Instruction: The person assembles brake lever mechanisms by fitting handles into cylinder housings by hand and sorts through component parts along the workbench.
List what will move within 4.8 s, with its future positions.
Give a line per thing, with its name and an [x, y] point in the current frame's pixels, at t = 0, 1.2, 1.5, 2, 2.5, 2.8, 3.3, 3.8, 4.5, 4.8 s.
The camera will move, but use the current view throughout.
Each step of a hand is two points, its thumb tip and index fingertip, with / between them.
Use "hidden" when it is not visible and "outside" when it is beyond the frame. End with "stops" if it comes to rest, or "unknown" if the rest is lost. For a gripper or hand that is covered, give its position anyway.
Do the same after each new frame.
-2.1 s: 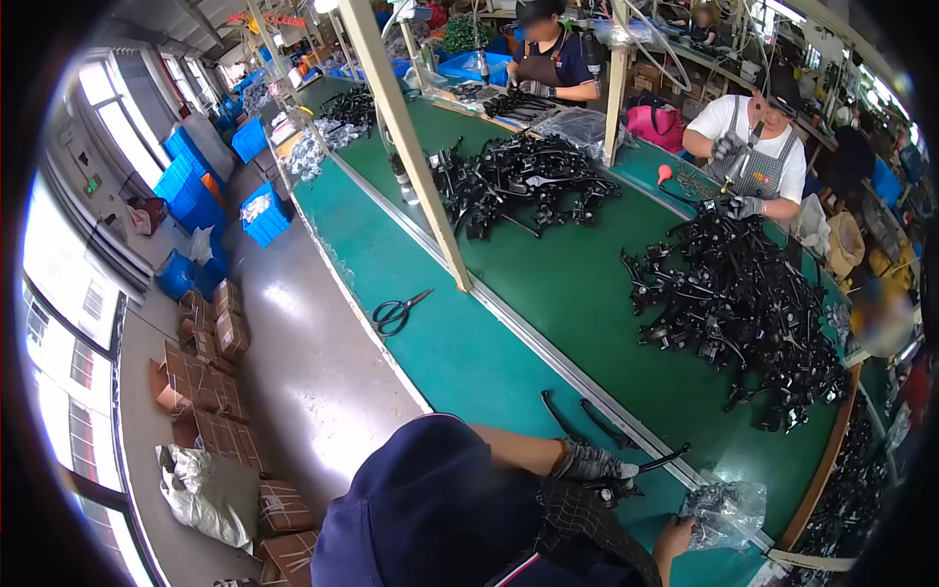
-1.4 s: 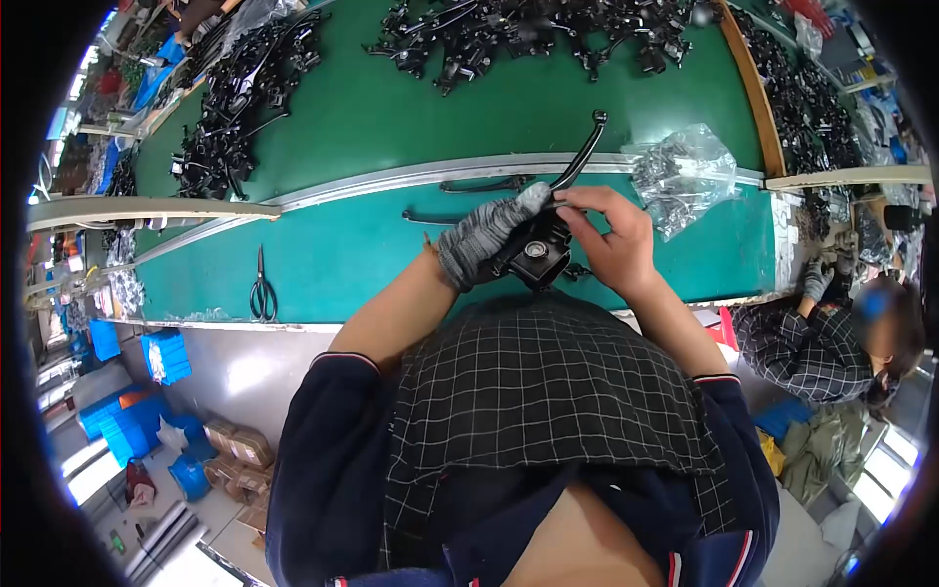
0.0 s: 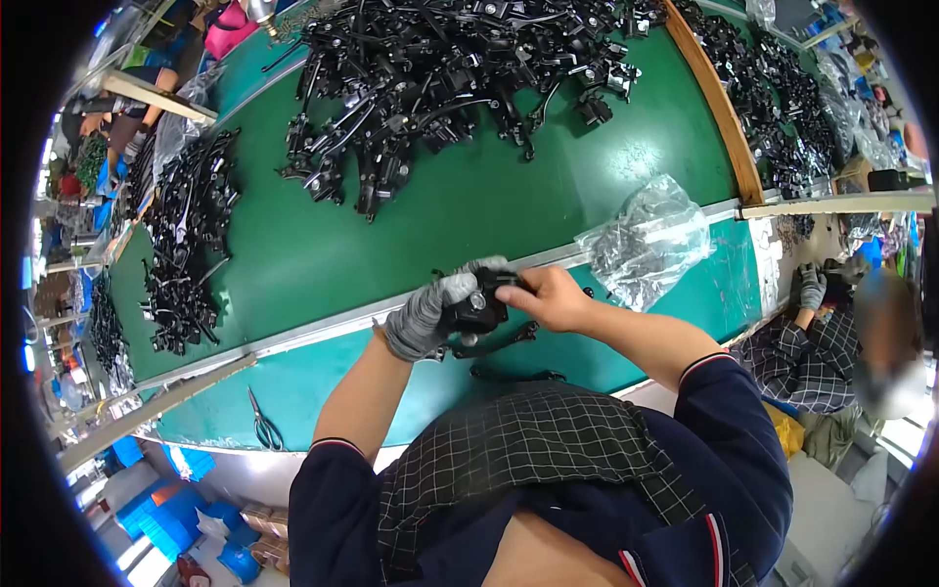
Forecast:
black cylinder housing: [593, 107] [446, 247] [462, 344] [491, 466] [505, 410] [508, 400] [493, 448] [496, 438] hidden hidden
black brake lever: hidden [524, 165] [522, 297] [605, 383] [530, 318] [534, 308] [558, 360] [574, 394] hidden hidden
left hand: [466, 280]/[502, 266] [435, 240]/[453, 215] [439, 311]/[501, 287] [526, 430]/[531, 424] [500, 363]/[521, 364] [499, 351]/[527, 356] [506, 404]/[529, 402] [489, 413]/[525, 395] [388, 81]/[367, 63] [494, 180]/[490, 161]
right hand: [494, 300]/[522, 304] [537, 183]/[526, 164] [504, 320]/[517, 283] [518, 438]/[538, 412] [588, 322]/[589, 310] [530, 377]/[531, 365] [514, 430]/[525, 409] [526, 435]/[557, 400] [581, 83]/[610, 80] [580, 73]/[589, 76]

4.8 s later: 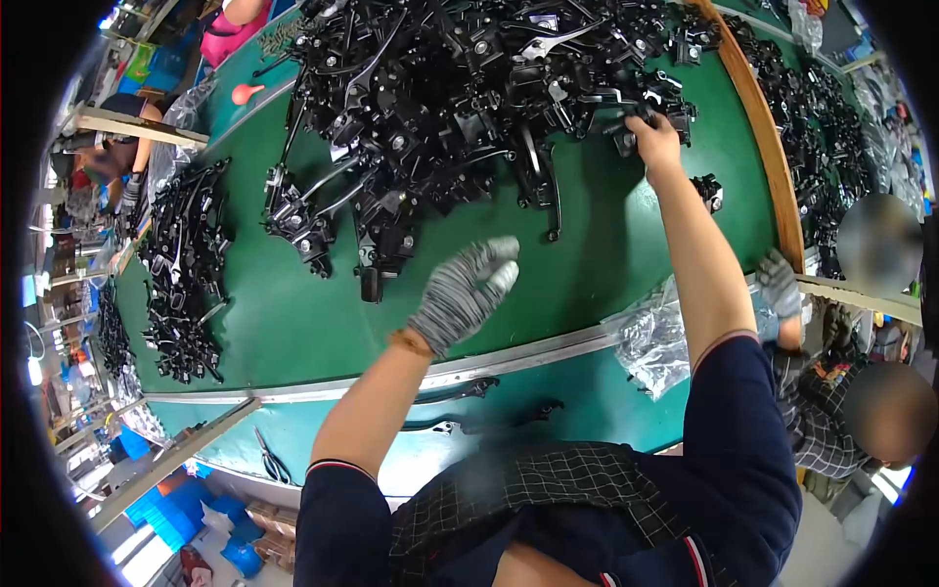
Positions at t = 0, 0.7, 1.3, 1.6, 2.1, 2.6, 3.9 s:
black cylinder housing: [628, 136] [473, 479] [487, 556] [505, 529] [500, 536] [499, 518] [513, 498]
black brake lever: hidden [595, 223] [562, 489] [559, 528] [557, 514] [556, 487] [537, 468]
left hand: [514, 280]/[510, 247] [468, 478]/[495, 463] [496, 563]/[517, 544] [514, 543]/[520, 533] [523, 539]/[534, 531] [522, 513]/[518, 510] [519, 492]/[524, 480]
right hand: [625, 116]/[633, 117] [603, 244]/[610, 248] [589, 505]/[586, 501] [595, 527]/[577, 530] [588, 488]/[575, 491] [631, 363]/[651, 344] [524, 487]/[525, 486]

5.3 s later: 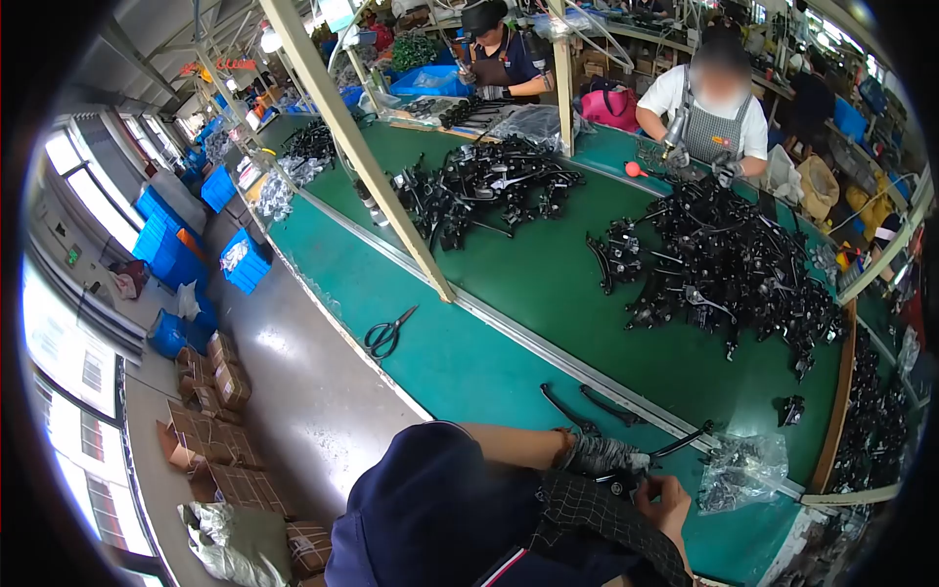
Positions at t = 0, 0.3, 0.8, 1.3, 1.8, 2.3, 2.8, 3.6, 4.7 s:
black cylinder housing: [622, 483] [620, 486] [633, 489] [645, 452] hidden hidden hidden hidden hidden
black brake lever: [681, 443] [681, 449] [676, 479] hidden hidden hidden hidden hidden hidden
black cylinder housing: [789, 411] [789, 411] [789, 411] [789, 411] [791, 404] [716, 380] [588, 430] [620, 492] [600, 485]
black brake lever: [610, 408] [610, 408] [610, 408] [610, 408] [610, 408] [610, 408] [643, 412] [693, 465] [697, 462]
left hand: [647, 463]/[641, 480] [643, 469]/[641, 483] [644, 486]/[636, 494] [660, 441]/[668, 448] [736, 276]/[730, 268] [705, 362]/[709, 345] [601, 396]/[609, 419] [664, 466]/[652, 485] [646, 475]/[649, 480]
right hand: [645, 484]/[655, 482] [632, 490]/[646, 488] [626, 497]/[658, 480] [664, 453]/[667, 476] [783, 405]/[802, 397] [713, 377]/[718, 372] [635, 422]/[643, 424] [681, 468]/[672, 469] [640, 473]/[663, 464]

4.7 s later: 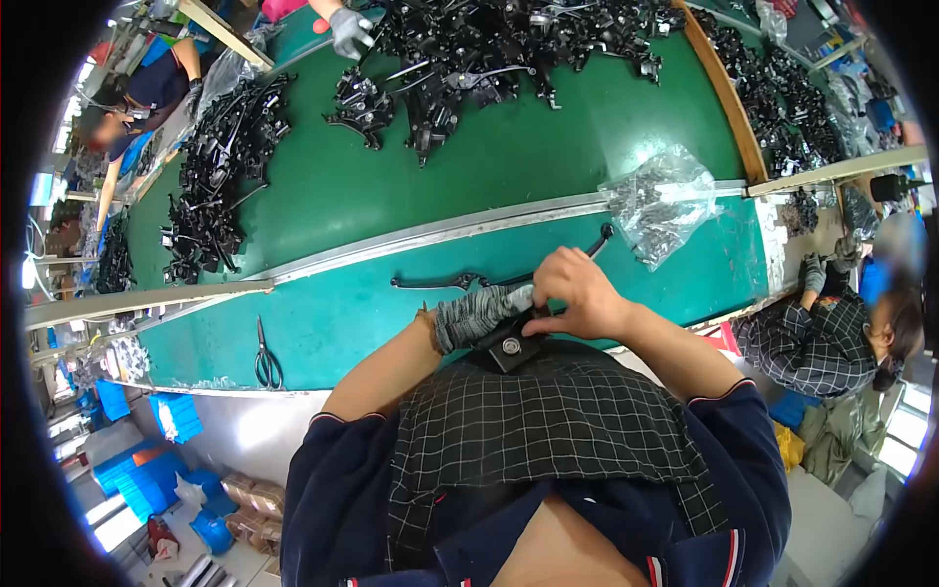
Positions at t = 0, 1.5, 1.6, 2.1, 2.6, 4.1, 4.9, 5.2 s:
black cylinder housing: hidden [519, 173] [479, 237] [425, 362] [504, 325] [515, 316] [525, 312] [531, 225]
black brake lever: [436, 282] [436, 282] [436, 282] [444, 254] [594, 305] [541, 231] [601, 267] [587, 214]
left hand: [540, 306]/[553, 304] [483, 154]/[508, 165] [455, 211]/[492, 223] [408, 332]/[431, 325] [509, 286]/[523, 291] [518, 265]/[531, 278] [551, 307]/[566, 288] [535, 188]/[552, 188]
right hand: [527, 317]/[544, 289] [540, 167]/[531, 160] [510, 220]/[494, 218] [468, 274]/[475, 265] [584, 297]/[584, 314] [540, 290]/[539, 280] [557, 314]/[587, 287] [545, 218]/[567, 227]

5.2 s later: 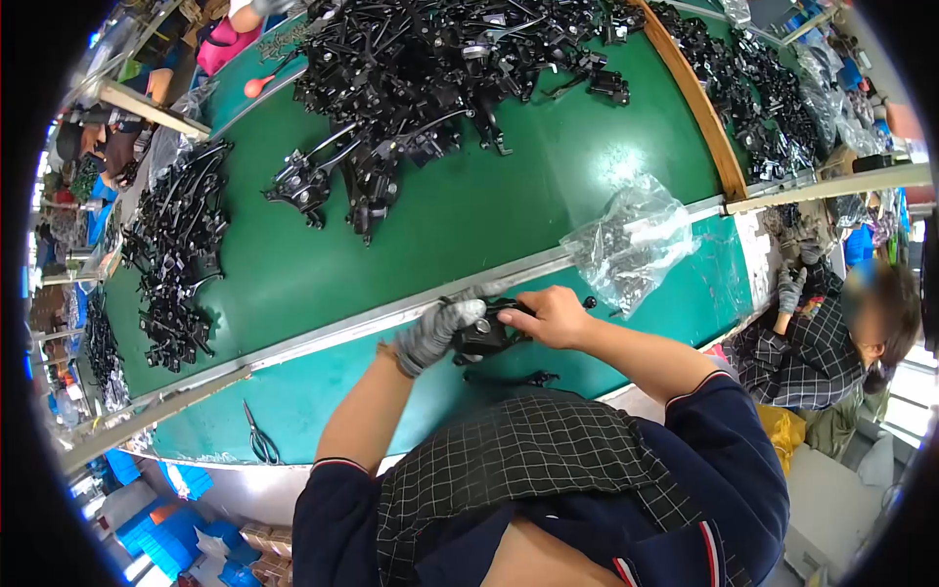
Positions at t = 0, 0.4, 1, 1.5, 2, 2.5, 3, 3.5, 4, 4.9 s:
black cylinder housing: hidden hidden hidden [450, 284] [477, 436] [487, 440] [480, 425] [478, 445] [487, 460] [464, 348]
black brake lever: [508, 342] [508, 342] [508, 342] [517, 342] [547, 382] [549, 369] [529, 348] [506, 354] [530, 381] [526, 325]
black cylinder housing: [607, 87] [590, 61] [534, 203] [505, 244] stops
left hand: [478, 305]/[501, 282] [397, 52]/[364, 37] [489, 223]/[472, 207] [458, 266]/[451, 234] [488, 431]/[502, 397] [507, 400]/[518, 406] [501, 384]/[504, 397] [478, 402]/[497, 404] [499, 429]/[513, 426] [459, 329]/[488, 321]
right hand: [497, 316]/[525, 313] [582, 70]/[598, 47] [537, 206]/[546, 196] [514, 349]/[516, 343] [569, 349]/[555, 364] [562, 366]/[563, 368] [560, 340]/[562, 330] [503, 433]/[505, 427] [511, 445]/[518, 434] [483, 342]/[513, 335]

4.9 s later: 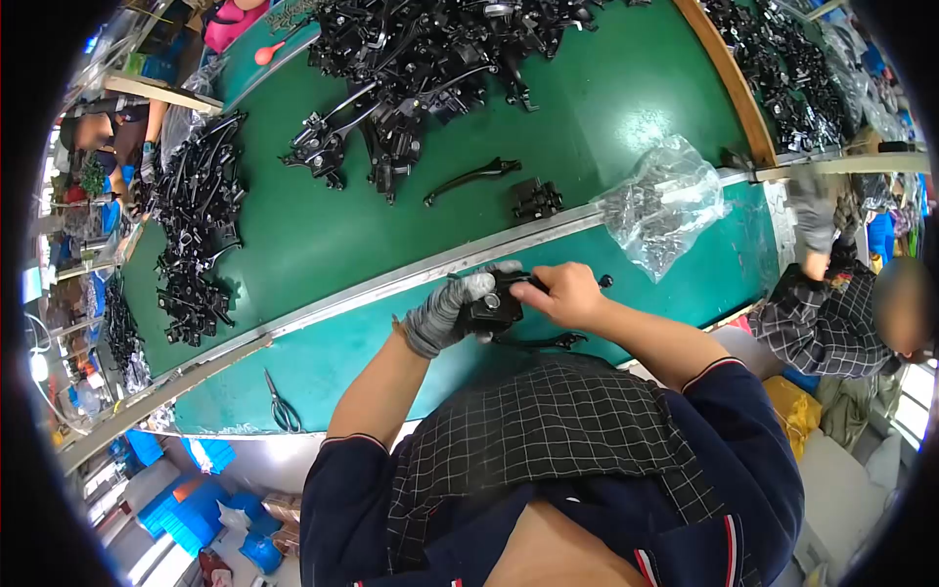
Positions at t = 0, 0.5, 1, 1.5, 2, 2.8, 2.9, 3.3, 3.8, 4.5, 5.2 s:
black cylinder housing: [536, 200] [536, 200] [536, 200] [529, 242] [526, 384] [511, 373] [515, 363] [515, 343] [520, 374] [504, 373] hidden
black brake lever: [471, 178] [471, 178] [508, 157] [622, 191] [600, 311] [559, 273] [558, 269] [549, 250] [553, 283] [596, 340] hidden
left hand: [489, 283]/[518, 277] [404, 55]/[396, 41] [520, 86]/[517, 63] [536, 209]/[556, 208] [517, 371]/[557, 354] [528, 324]/[544, 331] [530, 311]/[546, 323] [520, 292]/[539, 305] [522, 331]/[542, 334] [519, 371]/[542, 354] [390, 35]/[362, 13]
right hand: [513, 300]/[543, 293] [472, 146]/[476, 129] [522, 167]/[529, 156] [624, 177]/[613, 188] [582, 314]/[577, 317] [624, 241]/[635, 224] [615, 232]/[623, 218] [616, 239]/[626, 234] [548, 353]/[550, 345] [544, 384]/[567, 352] [519, 80]/[529, 75]

